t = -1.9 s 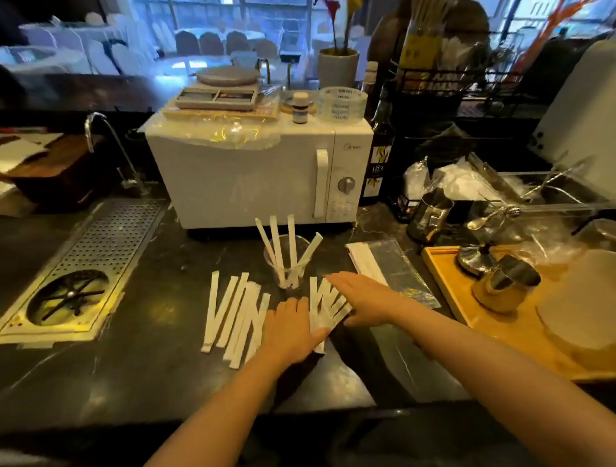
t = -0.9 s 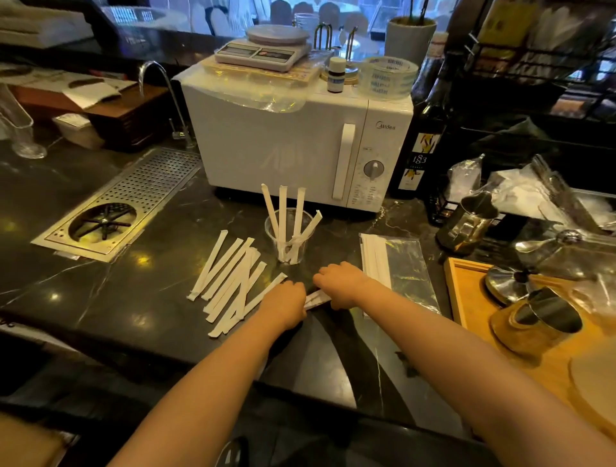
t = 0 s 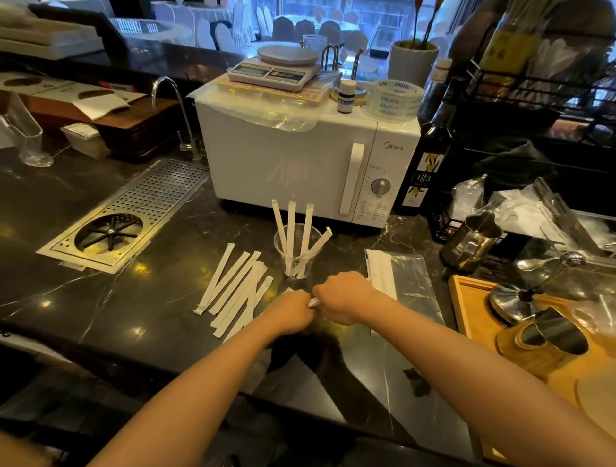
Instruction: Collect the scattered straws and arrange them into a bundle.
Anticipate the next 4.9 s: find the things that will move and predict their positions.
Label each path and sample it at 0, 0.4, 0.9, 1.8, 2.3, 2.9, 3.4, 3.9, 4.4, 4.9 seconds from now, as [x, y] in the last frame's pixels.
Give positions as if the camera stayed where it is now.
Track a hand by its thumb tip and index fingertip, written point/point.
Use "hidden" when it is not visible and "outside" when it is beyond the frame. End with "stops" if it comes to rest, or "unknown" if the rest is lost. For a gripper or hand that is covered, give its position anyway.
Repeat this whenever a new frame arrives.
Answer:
small bunch of paper-wrapped straws: [314, 302] [261, 283] [193, 256] [215, 259] [222, 259] [202, 253] [185, 235] [199, 212] [232, 236] [227, 215]
large bunch of paper-wrapped straws: [239, 292] [239, 292] [239, 292] [241, 305] [234, 303] [237, 302] [202, 276] [221, 217] [234, 235] [229, 214]
left hand: [315, 310]/[311, 322] [275, 280]/[275, 289] [198, 269]/[208, 277] [213, 277]/[218, 278] [218, 279]/[223, 279] [210, 269]/[205, 278] [203, 249]/[199, 259] [218, 241]/[240, 229] [246, 267]/[253, 243] [237, 242]/[241, 234]
right hand: [317, 297]/[323, 295] [263, 277]/[265, 262] [259, 290]/[206, 229] [265, 300]/[222, 263] [248, 289]/[223, 269] [243, 281]/[232, 275] [223, 274]/[216, 266] [202, 227]/[210, 216] [207, 245]/[227, 236] [192, 214]/[203, 204]

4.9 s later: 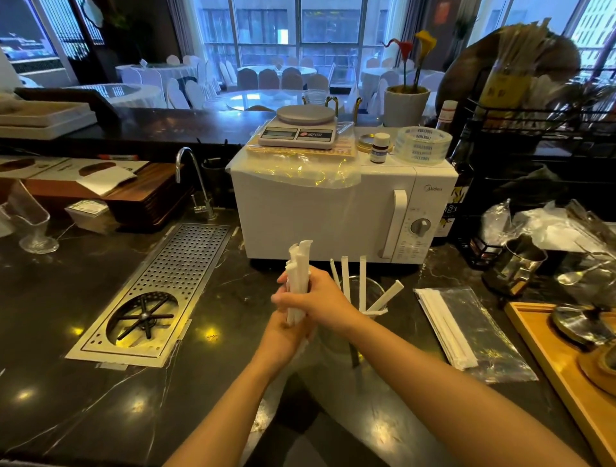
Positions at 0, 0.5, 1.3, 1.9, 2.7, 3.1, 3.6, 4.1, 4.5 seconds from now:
small bunch of paper-wrapped straws: [297, 286] [298, 327] [304, 321] [364, 246] [363, 291] [361, 305] [365, 283] stops
large bunch of paper-wrapped straws: [300, 286] [301, 327] [305, 321] [366, 246] [366, 292] [363, 305] [368, 283] stops
left hand: [309, 313]/[307, 302] [307, 337]/[302, 320] [307, 333]/[305, 315] [369, 244]/[368, 233] [371, 264]/[358, 224] [366, 274]/[369, 239] [361, 285]/[354, 247] [375, 268]/[354, 222] [440, 262]/[428, 217]
right hand: [270, 295]/[277, 281] [271, 314]/[277, 296] [280, 307]/[282, 303] [344, 222]/[346, 223] [360, 252]/[350, 241] [358, 277]/[353, 252] [349, 289]/[346, 260] [371, 272]/[371, 234] [445, 280]/[448, 238]

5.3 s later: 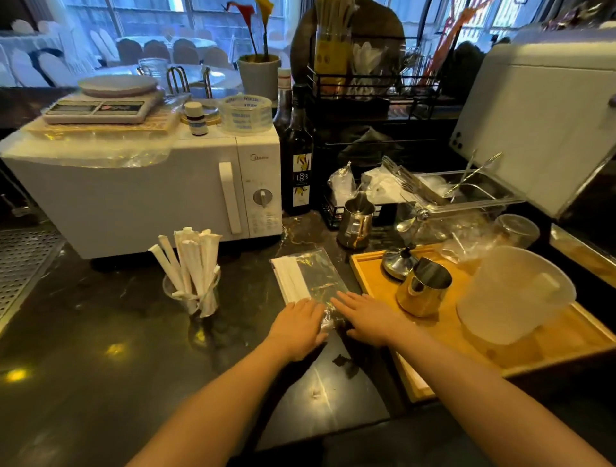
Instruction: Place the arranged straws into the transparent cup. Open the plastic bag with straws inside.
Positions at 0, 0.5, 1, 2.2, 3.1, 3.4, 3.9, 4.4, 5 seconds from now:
clear plastic zip bag: [310, 283] [313, 285] [311, 284] [185, 324] [102, 328] [96, 334] [92, 335] [90, 335] [85, 318]
pack of white wrapped straws: [292, 281] [294, 286] [294, 282] [187, 346] [98, 350] [91, 360] [87, 364] [86, 361] [87, 343]
left hand: [327, 331]/[322, 306] [320, 323]/[321, 319] [312, 314]/[313, 313] [183, 278]/[182, 305] [102, 292]/[101, 310] [112, 289]/[101, 311] [104, 285]/[112, 306] [104, 286]/[97, 315] [92, 297]/[70, 318]
right hand: [347, 328]/[330, 294] [347, 321]/[341, 313] [350, 308]/[345, 302] [181, 248]/[176, 254] [92, 299]/[100, 293] [86, 315]/[93, 311] [85, 309]/[85, 319] [89, 306]/[79, 319] [114, 290]/[112, 302]

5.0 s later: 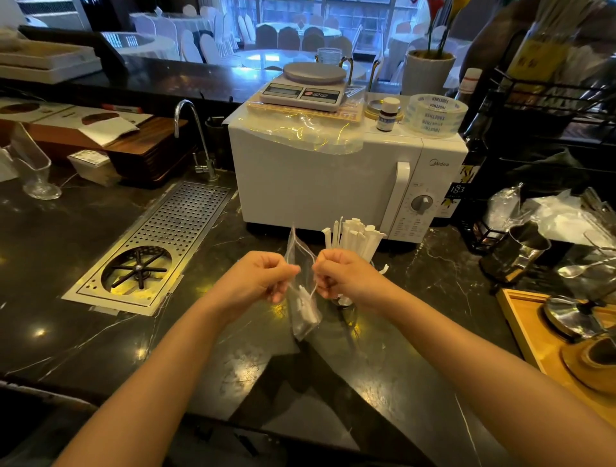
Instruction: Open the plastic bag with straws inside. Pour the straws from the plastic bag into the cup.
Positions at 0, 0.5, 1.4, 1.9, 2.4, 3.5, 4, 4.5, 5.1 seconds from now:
clear plastic zip bag: [302, 286] [298, 294] [303, 315] [319, 290] [337, 245] [363, 226] [362, 223] [369, 201] [385, 154]
pack of white wrapped straws: [306, 310] [303, 303] [287, 321] [296, 276] [317, 238] [351, 241] [354, 251] stops
left hand: [300, 268]/[289, 282] [258, 267]/[251, 268] [326, 262]/[316, 272] [266, 199]/[260, 199] [315, 231]/[323, 227] [356, 215]/[360, 201] [356, 209]/[361, 203] [355, 186]/[363, 183] [367, 147]/[373, 145]
right hand: [312, 265]/[319, 278] [345, 272]/[351, 279] [314, 248]/[282, 294] [336, 267]/[298, 240] [338, 223]/[325, 207] [365, 210]/[359, 187] [370, 207]/[358, 201] [384, 191]/[371, 185] [404, 159]/[390, 152]

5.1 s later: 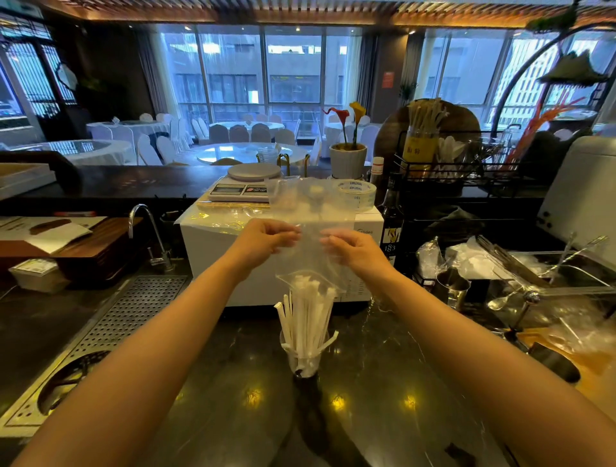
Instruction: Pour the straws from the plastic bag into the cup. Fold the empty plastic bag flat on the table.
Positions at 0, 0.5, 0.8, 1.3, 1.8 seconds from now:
clear plastic zip bag: [312, 236] [335, 224] [383, 258] [411, 331] [404, 350]
left hand: [296, 233]/[302, 230] [317, 215]/[326, 218] [354, 239]/[359, 255] [381, 330]/[385, 346] [381, 349]/[371, 355]
right hand: [326, 238]/[317, 233] [360, 220]/[351, 226] [408, 245]/[408, 261] [436, 317]/[440, 334] [423, 339]/[427, 339]

